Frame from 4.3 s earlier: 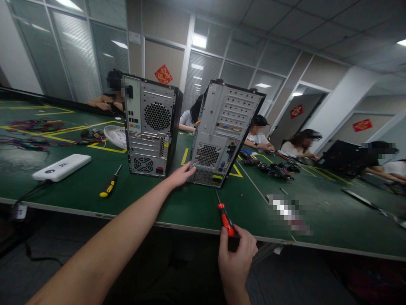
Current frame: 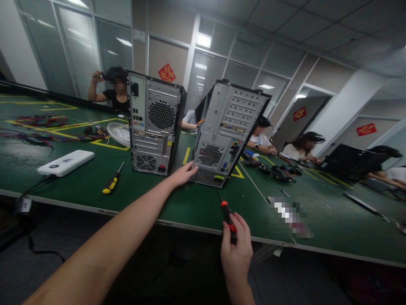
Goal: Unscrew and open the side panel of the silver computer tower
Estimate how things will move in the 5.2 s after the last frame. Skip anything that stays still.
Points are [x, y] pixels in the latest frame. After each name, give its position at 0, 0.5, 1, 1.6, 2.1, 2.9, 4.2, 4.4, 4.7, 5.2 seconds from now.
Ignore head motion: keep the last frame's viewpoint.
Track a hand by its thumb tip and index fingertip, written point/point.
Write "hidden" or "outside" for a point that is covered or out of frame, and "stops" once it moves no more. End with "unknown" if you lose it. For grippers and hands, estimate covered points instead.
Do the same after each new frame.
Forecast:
red and black screwdriver: [228, 216] [229, 217] [251, 219] [270, 223] [275, 226] [256, 222] [202, 209] stops
left hand: [197, 167]/[200, 162] [198, 167]/[200, 163] [198, 168]/[199, 162] [229, 199]/[230, 192] [241, 195]/[241, 196] [197, 163]/[198, 166] [191, 174]/[193, 173] stops
right hand: [226, 225]/[230, 214] [229, 225]/[237, 214] [248, 225]/[260, 219] [270, 228]/[280, 225] [276, 231]/[285, 228] [255, 231]/[268, 226] [200, 217]/[203, 207] [198, 217]/[201, 206] [200, 217]/[204, 207] [197, 219]/[201, 209]

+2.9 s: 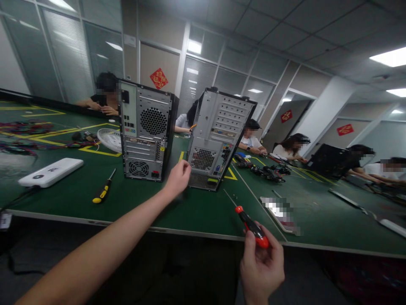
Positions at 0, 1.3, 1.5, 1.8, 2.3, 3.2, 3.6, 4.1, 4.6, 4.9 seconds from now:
red and black screwdriver: [249, 224] [196, 214] [193, 213] [196, 213] [194, 213] [190, 213] [188, 209] [187, 215] stops
left hand: [191, 168]/[192, 170] [185, 178]/[187, 177] stops
right hand: [247, 233]/[260, 226] [195, 222]/[197, 212] [192, 221]/[195, 210] [194, 222]/[199, 211] [191, 224]/[195, 213] [188, 225]/[189, 216] [190, 226]/[184, 213] [184, 227]/[189, 216] [185, 228]/[186, 216] [184, 228]/[190, 217]

